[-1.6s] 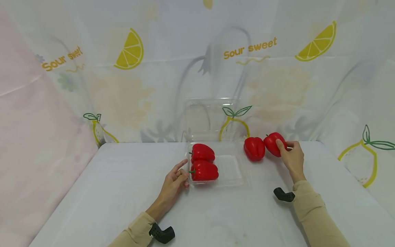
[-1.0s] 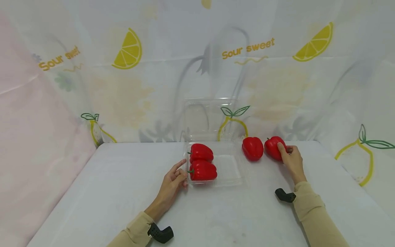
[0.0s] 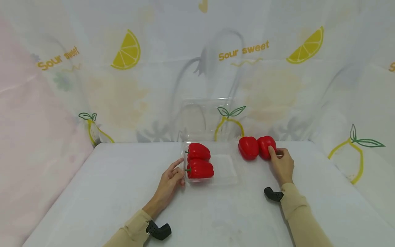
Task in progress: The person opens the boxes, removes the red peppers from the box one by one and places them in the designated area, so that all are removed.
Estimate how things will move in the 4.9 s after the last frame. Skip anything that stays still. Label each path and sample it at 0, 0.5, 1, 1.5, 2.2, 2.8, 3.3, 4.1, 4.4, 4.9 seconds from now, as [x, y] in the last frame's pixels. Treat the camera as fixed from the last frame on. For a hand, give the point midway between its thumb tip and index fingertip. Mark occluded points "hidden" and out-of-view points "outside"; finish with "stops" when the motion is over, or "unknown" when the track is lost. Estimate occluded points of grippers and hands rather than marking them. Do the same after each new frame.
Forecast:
right hand: [271, 149] [273, 148] [279, 146] [268, 137] [223, 154] [204, 163] [196, 166] stops

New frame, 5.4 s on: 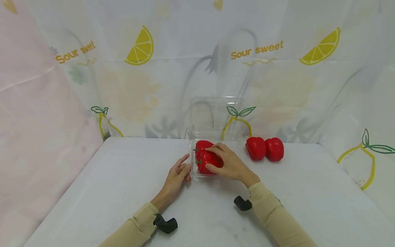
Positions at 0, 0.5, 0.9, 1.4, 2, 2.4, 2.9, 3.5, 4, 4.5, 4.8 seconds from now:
red bell pepper: [210, 163] [211, 162] [214, 161] [219, 157] [227, 153] [232, 151] [242, 148] [251, 147] [258, 148] [264, 152] [265, 154]
right hand: [203, 160] [204, 159] [208, 157] [215, 152] [225, 148] [232, 145] [243, 142] [255, 139] [263, 140] [269, 144] [270, 147]

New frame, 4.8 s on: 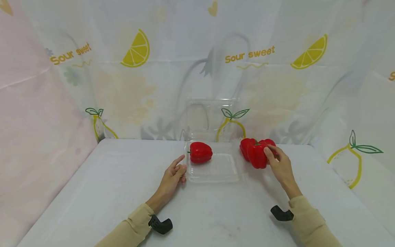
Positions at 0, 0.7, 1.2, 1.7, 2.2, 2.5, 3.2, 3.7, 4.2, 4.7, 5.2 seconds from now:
red bell pepper: [259, 155] [257, 164] [258, 166] stops
right hand: [263, 148] [262, 155] [262, 157] [263, 159] [264, 160] [264, 159] [263, 159] [265, 157] [263, 153] [247, 155] [230, 157]

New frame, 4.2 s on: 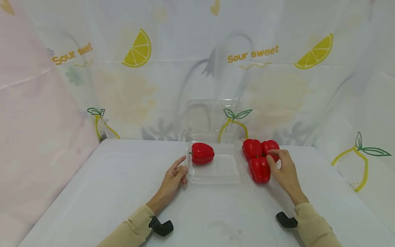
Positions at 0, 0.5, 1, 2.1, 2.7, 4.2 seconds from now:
right hand: [266, 155] [249, 157] [232, 159] [212, 160] [203, 158] [193, 155]

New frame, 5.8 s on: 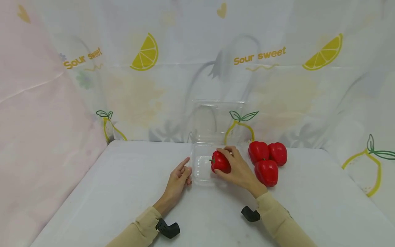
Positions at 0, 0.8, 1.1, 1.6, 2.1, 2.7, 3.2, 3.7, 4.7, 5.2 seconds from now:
red bell pepper: [222, 161] [231, 161] [234, 161] [242, 159] [249, 156] [258, 153] [269, 152] [277, 154] [292, 161] [293, 166]
right hand: [214, 163] [224, 160] [227, 160] [236, 157] [244, 153] [253, 150] [264, 148] [274, 148] [292, 152] [294, 156]

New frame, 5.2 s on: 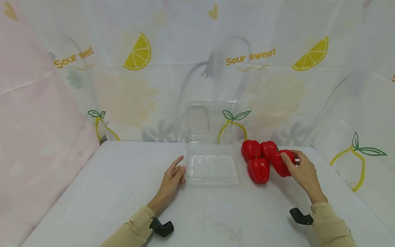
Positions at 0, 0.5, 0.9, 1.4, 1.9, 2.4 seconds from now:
red bell pepper: [284, 163] [282, 167] [281, 169] [280, 170] stops
right hand: [284, 154] [283, 158] [282, 160] [281, 162] stops

